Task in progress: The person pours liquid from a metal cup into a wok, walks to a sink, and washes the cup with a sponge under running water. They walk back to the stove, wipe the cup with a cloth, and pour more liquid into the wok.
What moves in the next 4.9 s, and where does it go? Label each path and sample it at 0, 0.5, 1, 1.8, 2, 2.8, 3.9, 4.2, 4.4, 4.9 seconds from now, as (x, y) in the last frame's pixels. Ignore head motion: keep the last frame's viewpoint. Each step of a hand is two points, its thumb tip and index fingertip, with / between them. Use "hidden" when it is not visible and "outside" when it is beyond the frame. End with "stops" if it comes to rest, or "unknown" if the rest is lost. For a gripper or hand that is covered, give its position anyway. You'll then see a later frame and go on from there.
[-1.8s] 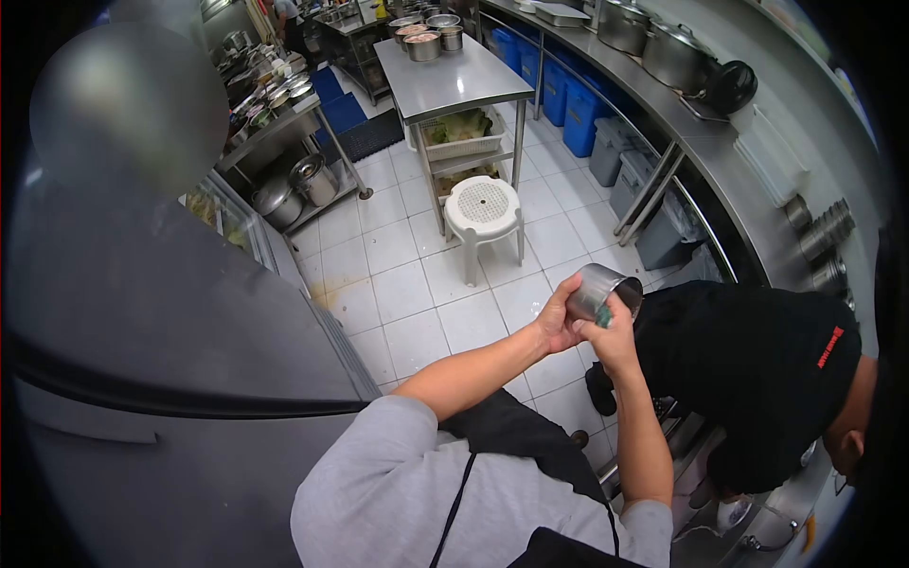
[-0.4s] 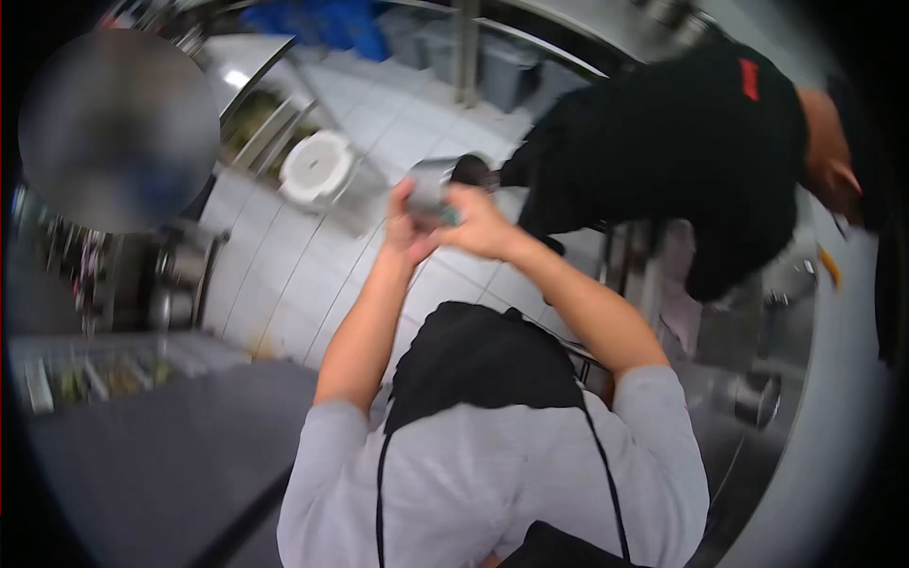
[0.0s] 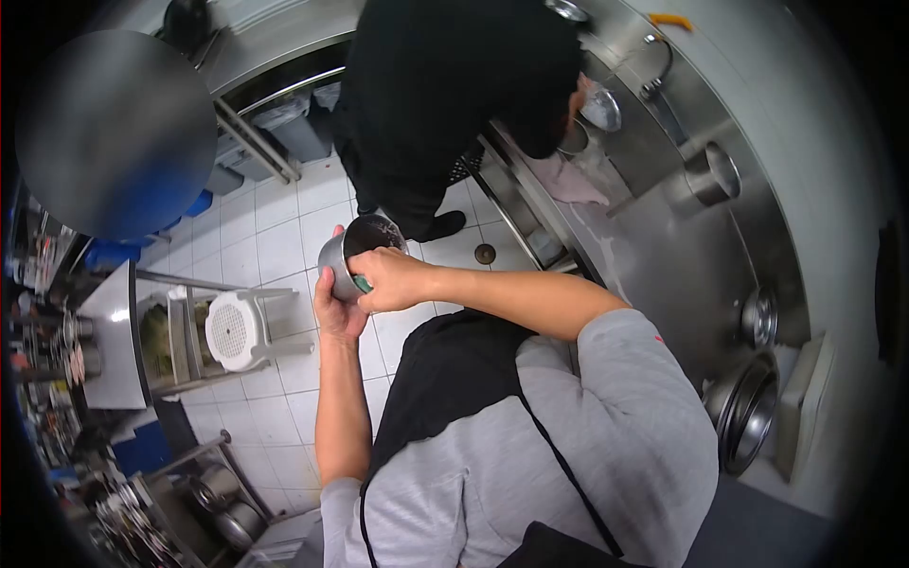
stainless steel cup: (359, 251) (486, 233) (657, 172) (668, 156) (667, 160) (662, 165) (633, 150) (645, 150) (647, 146) (664, 163)
green sponge: (362, 283) (482, 273) (660, 191) (666, 159) (662, 153) (697, 154) (656, 146) (663, 151) (665, 146) (683, 155)
left hand: (315, 259)/(353, 239) (447, 216)/(487, 229) (630, 146)/(650, 171) (654, 125)/(667, 145) (649, 127)/(664, 151) (670, 141)/(651, 149) (642, 123)/(630, 135) (649, 118)/(630, 133) (660, 117)/(641, 124) (665, 138)/(655, 141)
right hand: (371, 304)/(359, 289) (484, 289)/(486, 272) (644, 196)/(647, 173) (665, 174)/(659, 161) (658, 159)/(654, 142) (697, 148)/(701, 143) (649, 150)/(658, 140) (658, 150)/(659, 139) (666, 148)/(658, 134) (672, 152)/(674, 149)

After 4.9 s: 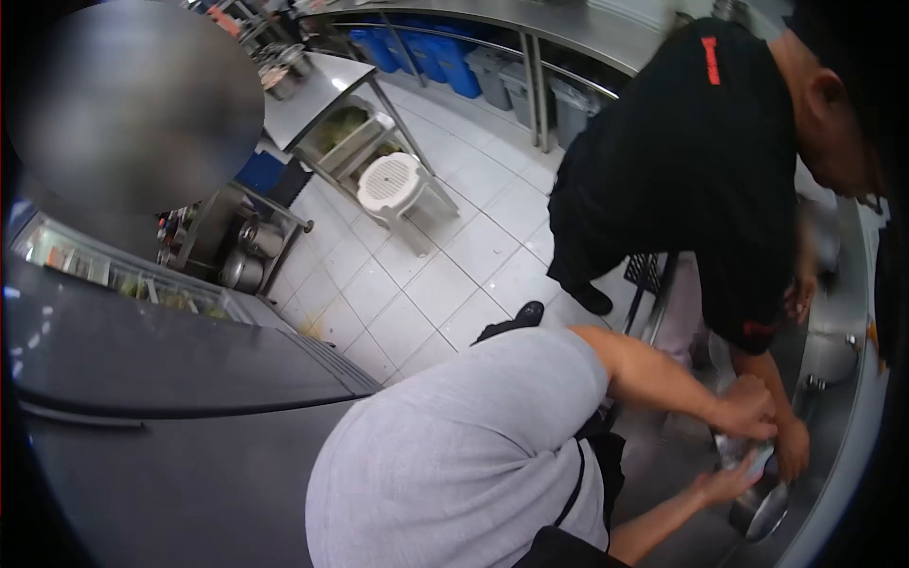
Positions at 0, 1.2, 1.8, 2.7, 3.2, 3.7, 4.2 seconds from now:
stainless steel cup: (739, 444) (734, 455) (747, 442) (740, 457) (738, 470) (741, 448) (743, 452)
green sponge: (760, 459) (758, 467) (752, 458) (749, 467) (751, 464) (754, 462) (754, 476)
left hand: (764, 428)/(756, 421) (776, 437)/(749, 432) (782, 438)/(762, 419) (775, 451)/(756, 433) (764, 457)/(751, 436) (776, 441)/(756, 427) (773, 438)/(756, 433)
right hand: (756, 446)/(762, 447) (754, 463)/(769, 460) (750, 455)/(762, 458) (750, 458)/(747, 457) (747, 460)/(747, 443) (749, 452)/(758, 459) (757, 473)/(757, 471)

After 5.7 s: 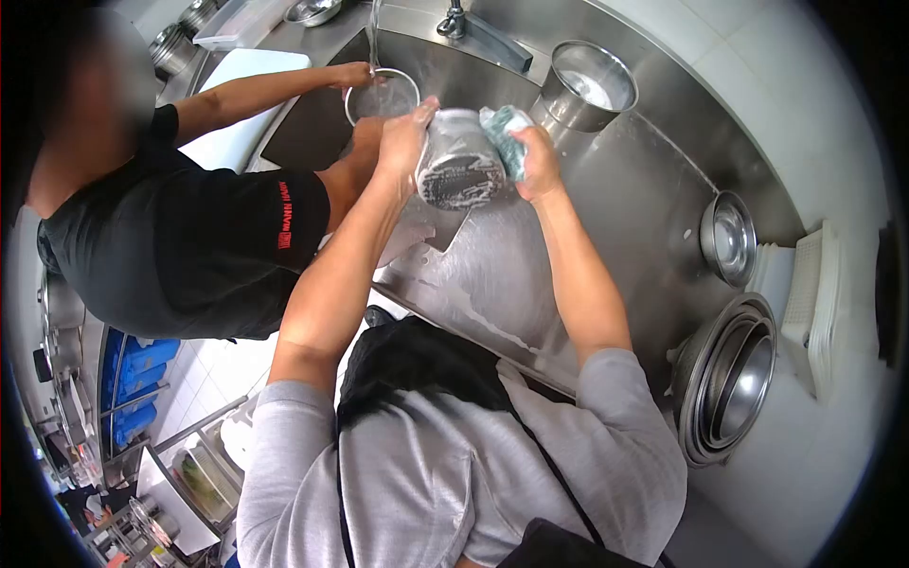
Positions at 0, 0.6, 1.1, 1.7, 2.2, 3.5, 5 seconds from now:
stainless steel cup: (460, 160) (477, 158) (447, 126) (470, 139) (460, 124) (483, 179) (284, 439)
green sponge: (506, 136) (514, 108) (443, 140) (513, 157) (507, 136) (476, 205) (280, 447)
left hand: (435, 98)/(448, 119) (443, 89)/(457, 113) (427, 99)/(433, 131) (421, 110)/(442, 109) (440, 120)/(438, 111) (474, 173)/(460, 135) (260, 446)/(273, 403)
right hand: (507, 129)/(491, 116) (501, 114)/(497, 94) (438, 144)/(449, 125) (516, 110)/(496, 118) (478, 137)/(482, 115) (449, 216)/(456, 173) (281, 467)/(274, 446)

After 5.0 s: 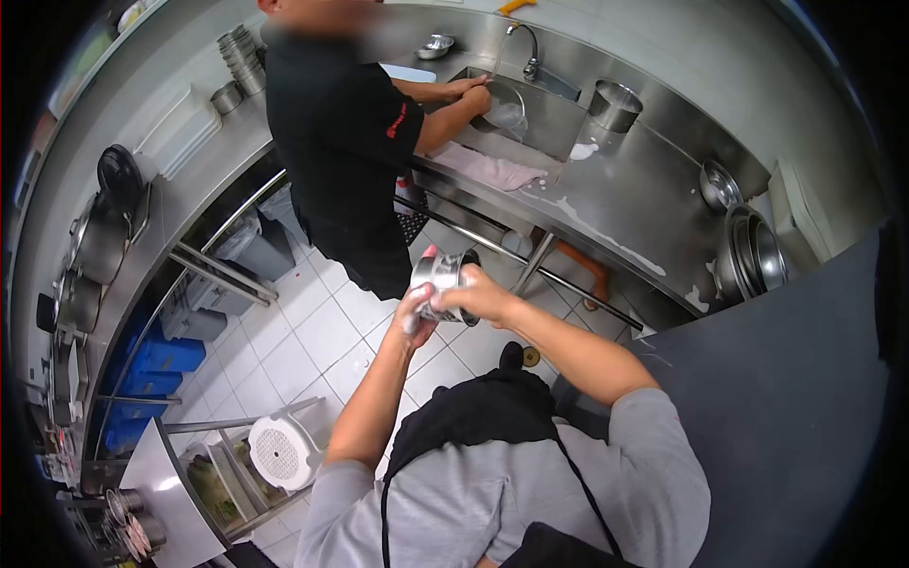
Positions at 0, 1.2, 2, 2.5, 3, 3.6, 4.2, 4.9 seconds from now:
stainless steel cup: (447, 285) (405, 291) (407, 302) (404, 288) (427, 296) (451, 294) (460, 232) (529, 106)
green sponge: (445, 290) hidden hidden (403, 308) (426, 324) (492, 280) (487, 214) hidden
left hand: (425, 282)/(438, 255) (379, 292)/(399, 265) (383, 279)/(406, 274) (374, 279)/(403, 276) (397, 269)/(429, 281) (456, 295)/(434, 290) (469, 219)/(449, 232) (514, 83)/(496, 99)
right hand: (439, 316)/(430, 300) (399, 341)/(381, 306) (424, 329)/(393, 308) (413, 336)/(401, 311) (435, 343)/(426, 321) (489, 309)/(470, 289) (479, 229)/(493, 198) (540, 98)/(525, 98)

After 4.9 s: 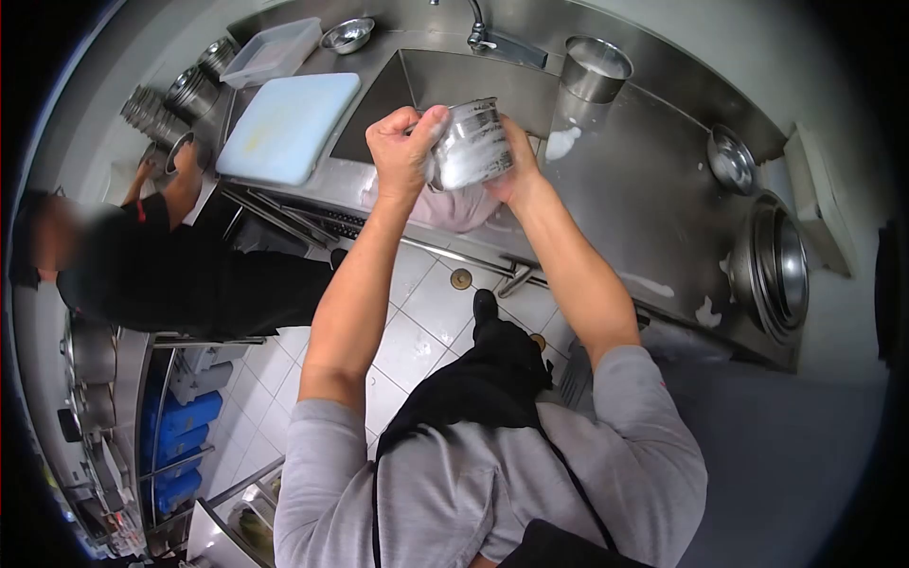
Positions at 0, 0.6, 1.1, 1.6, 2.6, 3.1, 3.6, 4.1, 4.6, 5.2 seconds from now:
stainless steel cup: (470, 143) (485, 77) (434, 56) (444, 74) (429, 99) (449, 125) (422, 95) (436, 116) (426, 99) (416, 99)
green sponge: hidden hidden (455, 66) (518, 28) (574, 54) hidden hidden hidden hidden hidden
left hand: (439, 110)/(416, 144) (476, 79)/(475, 80) (443, 55)/(455, 61) (421, 62)/(433, 72) (416, 79)/(425, 80) (437, 104)/(447, 115) (414, 87)/(408, 90) (440, 81)/(446, 99) (415, 87)/(409, 95) (408, 89)/(411, 107)
right hand: (488, 110)/(465, 114) (496, 83)/(472, 79) (442, 68)/(460, 53) (512, 23)/(525, 18) (408, 72)/(417, 71) (465, 99)/(465, 107) (424, 113)/(425, 116) (450, 91)/(448, 104) (443, 80)/(437, 87) (424, 118)/(420, 117)

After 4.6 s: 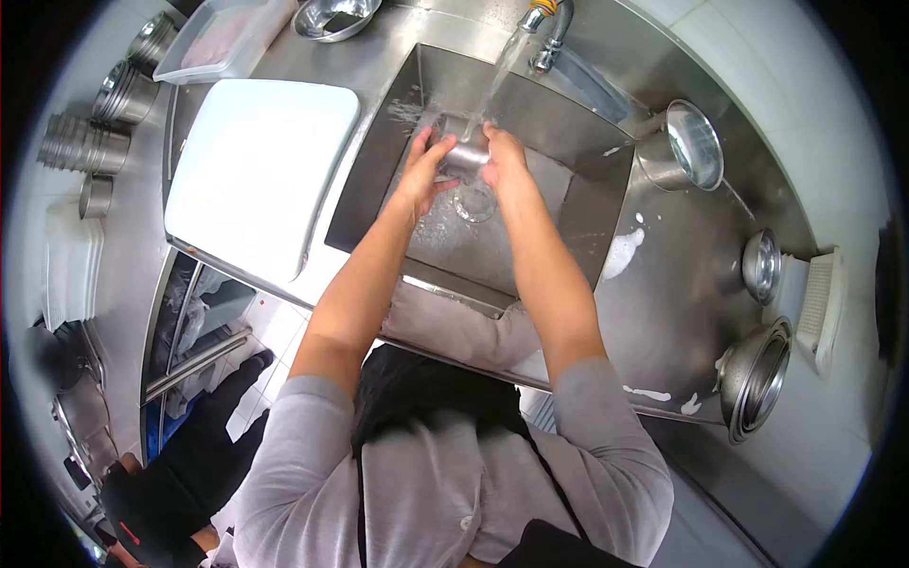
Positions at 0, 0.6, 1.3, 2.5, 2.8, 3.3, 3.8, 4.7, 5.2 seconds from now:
stainless steel cup: (460, 148) (447, 147) (484, 186) (456, 144) (462, 139) (478, 187) (476, 156) (523, 183) (457, 268)
chrome faucet handle: (543, 61) (543, 61) (543, 61) (543, 61) (543, 61) (543, 61) (546, 64) (537, 105) hidden
left hand: (451, 138)/(434, 132) (439, 137)/(433, 144) (473, 150)/(471, 158) (441, 132)/(440, 127) (444, 140)/(436, 135) (462, 142)/(465, 158) (457, 154)/(460, 152) (418, 216)/(418, 185) (388, 487)/(395, 479)
right hand: (487, 117)/(475, 125) (458, 185)/(453, 181) (493, 143)/(484, 150) (445, 186)/(442, 185) (449, 176)/(443, 175) (479, 117)/(482, 133) (538, 64)/(554, 72) (530, 159)/(516, 156) (455, 248)/(433, 234)

